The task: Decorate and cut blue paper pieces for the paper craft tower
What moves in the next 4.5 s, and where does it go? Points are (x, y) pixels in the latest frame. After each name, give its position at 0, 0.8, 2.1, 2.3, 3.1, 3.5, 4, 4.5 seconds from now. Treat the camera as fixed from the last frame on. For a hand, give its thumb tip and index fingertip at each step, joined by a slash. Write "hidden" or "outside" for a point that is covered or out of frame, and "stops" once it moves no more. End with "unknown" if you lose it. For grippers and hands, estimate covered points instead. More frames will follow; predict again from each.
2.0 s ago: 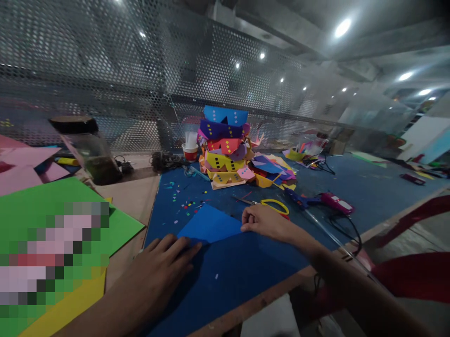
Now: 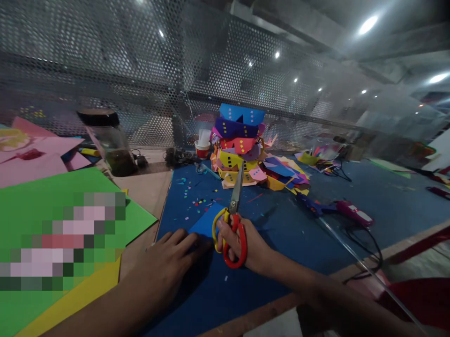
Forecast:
folded blue paper triangle: (210, 224) (215, 224) (219, 224) (218, 224) (221, 225) (220, 224) (219, 224) (212, 224)
scissors with red and yellow handles: (233, 212) (249, 208) (279, 208) (279, 207) (330, 204) (283, 209) (261, 211) (239, 214)
left hand: (191, 258)/(212, 246) (185, 257)/(213, 244) (181, 257)/(213, 244) (181, 257)/(213, 243) (180, 257)/(212, 245) (180, 256)/(212, 243) (182, 256)/(213, 244) (178, 246)/(200, 247)
right hand: (214, 224)/(220, 245) (234, 214)/(235, 235) (260, 210)/(263, 231) (263, 209)/(265, 230) (297, 201)/(292, 220) (265, 209)/(265, 229) (243, 213)/(243, 231) (222, 218)/(224, 236)

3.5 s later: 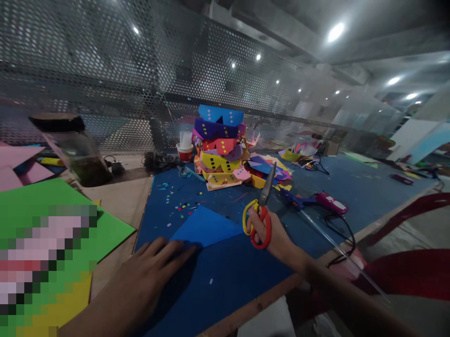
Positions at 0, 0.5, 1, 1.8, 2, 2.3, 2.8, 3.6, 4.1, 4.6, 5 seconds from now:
scissors with red and yellow handles: (262, 206) (239, 210) (219, 215) (194, 219) (199, 218) (184, 223) (175, 223) (158, 225) (150, 226) (157, 224) (185, 219)
left hand: (162, 265)/(197, 248) (164, 265)/(198, 248) (160, 255)/(185, 253) (164, 252)/(164, 255) (151, 257)/(155, 256) (148, 259)/(151, 259) (146, 260)/(146, 261) (142, 262)/(141, 261) (138, 257)/(142, 250) (137, 260)/(136, 252) (133, 262)/(132, 254)
right hand: (247, 207)/(249, 227) (225, 214)/(227, 231) (204, 221)/(208, 239) (179, 228)/(186, 245) (183, 226)/(188, 249) (171, 232)/(178, 253) (160, 234)/(167, 255) (142, 236)/(151, 264) (132, 237)/(143, 266) (141, 232)/(148, 262) (169, 229)/(174, 249)

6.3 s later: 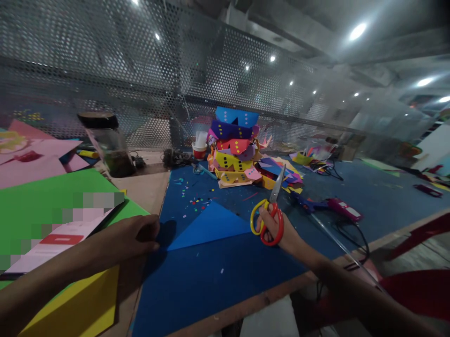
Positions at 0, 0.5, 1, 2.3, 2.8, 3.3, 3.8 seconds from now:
left hand: (156, 243)/(150, 241) (153, 244)/(152, 243) (181, 239)/(183, 236) (185, 242)/(195, 244) (192, 245)/(195, 247) (189, 247)/(193, 253) (190, 242)/(192, 251)
right hand: (258, 207)/(258, 228) (271, 213)/(277, 211) (247, 227)/(245, 225) (222, 239)/(221, 233) (225, 238)/(222, 240) (222, 242)/(223, 243) (221, 238)/(222, 241)

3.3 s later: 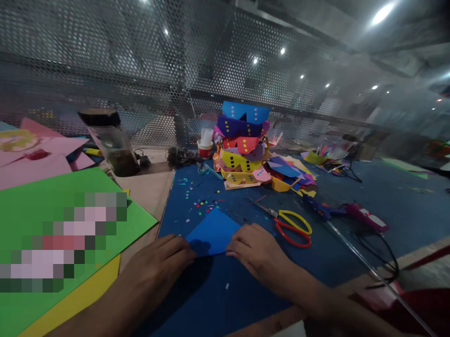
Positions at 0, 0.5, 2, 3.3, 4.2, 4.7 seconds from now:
left hand: (191, 258)/(195, 262) (193, 250)/(195, 259) (184, 248)/(181, 253) (171, 251)/(166, 252) unknown
right hand: (227, 252)/(229, 252) (227, 247)/(227, 250) (243, 240)/(247, 240) (246, 241)/(258, 236) stops

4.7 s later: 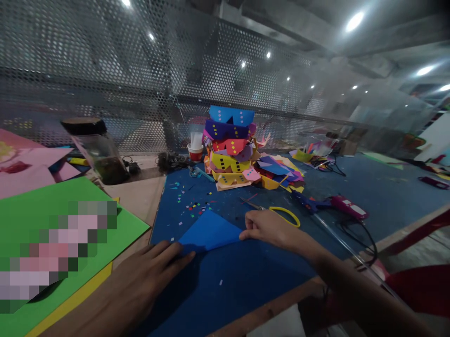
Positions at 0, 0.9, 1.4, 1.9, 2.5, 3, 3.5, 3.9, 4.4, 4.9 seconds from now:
folded blue paper triangle: (210, 232) (212, 231) hidden hidden (198, 231) (199, 219) (202, 219) (201, 220) (208, 220) hidden
scissors with red and yellow handles: (269, 210) (272, 213) (258, 205) (211, 216) (222, 216) (222, 204) (227, 205) (224, 204) (237, 200) (248, 196)
right hand: (241, 238)/(251, 232) (277, 219)/(281, 215) (243, 220)/(246, 230) (192, 234)/(204, 254) (205, 231)/(212, 251) (204, 217)/(212, 234) (209, 218)/(217, 236) (208, 214)/(215, 234) (221, 212)/(227, 229) (235, 204)/(238, 226)

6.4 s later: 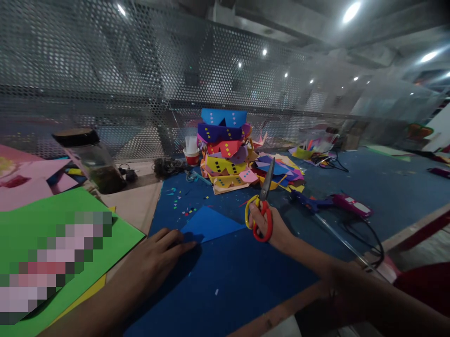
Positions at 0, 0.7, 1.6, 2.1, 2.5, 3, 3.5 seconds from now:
scissors with red and yellow handles: (262, 200) hidden (205, 212) (189, 211) (190, 214) (177, 221) (175, 219)
left hand: (176, 249)/(195, 245) (174, 246)/(196, 243) (171, 248)/(175, 246) (158, 251)/(167, 249) (151, 252)/(164, 248) (158, 250)/(162, 249) (157, 247)/(157, 239)

